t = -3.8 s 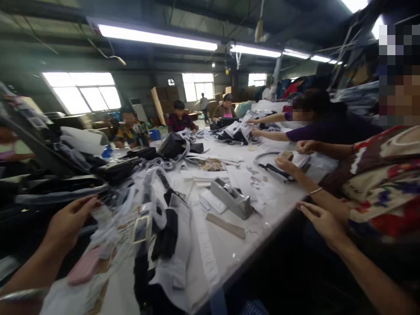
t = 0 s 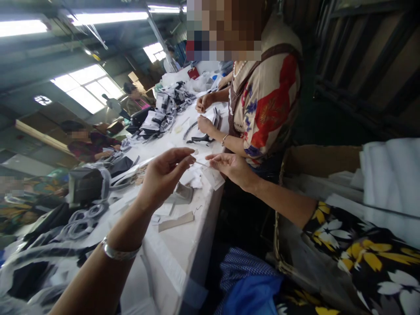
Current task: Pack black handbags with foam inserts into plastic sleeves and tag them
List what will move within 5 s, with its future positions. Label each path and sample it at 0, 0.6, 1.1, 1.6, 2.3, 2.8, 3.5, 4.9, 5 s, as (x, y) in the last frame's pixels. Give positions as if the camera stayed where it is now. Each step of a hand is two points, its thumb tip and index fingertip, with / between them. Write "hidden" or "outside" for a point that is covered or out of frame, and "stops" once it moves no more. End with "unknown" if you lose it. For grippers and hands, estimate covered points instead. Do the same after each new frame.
brown hang tag with string: (213, 178) (198, 200) (197, 212) (205, 231) (201, 217) (202, 220) (199, 242) hidden hidden
left hand: (195, 159)/(195, 152) (162, 162)/(164, 151) (128, 190)/(129, 173) (164, 220)/(167, 208) (180, 225)/(184, 226) (148, 236)/(163, 230) (157, 234)/(158, 185) unknown
right hand: (208, 162)/(209, 167) (199, 213)/(196, 184) (201, 221)/(200, 177) (209, 208)/(201, 183) (205, 200)/(197, 185) (205, 196)/(201, 192) (197, 223)/(192, 209) (194, 232)/(201, 240) unknown

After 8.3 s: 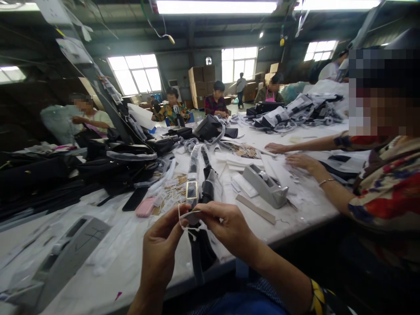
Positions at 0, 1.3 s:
left hand: (187, 220)/(183, 206) (221, 262)/(220, 251)
right hand: (198, 216)/(190, 212) (232, 207)/(230, 209)

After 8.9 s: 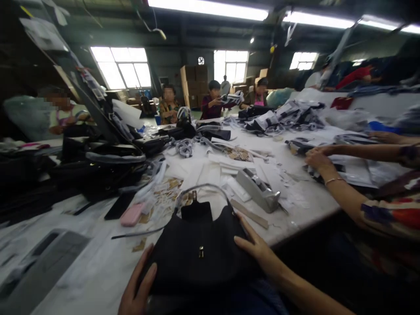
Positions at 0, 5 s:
right hand: (236, 236)/(238, 213) (231, 187)/(217, 177)

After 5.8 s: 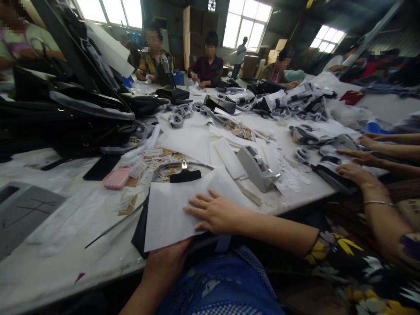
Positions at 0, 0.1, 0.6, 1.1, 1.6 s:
black handbag with gold clasp: (184, 214) (181, 214) (190, 204) stops
white foam sheet: (184, 208) (183, 209) (188, 198) (188, 201) (187, 204)
right hand: (194, 231)/(184, 210) (193, 233)/(183, 211) (195, 231)/(184, 214) (193, 232)/(186, 207) (200, 219)/(191, 214)

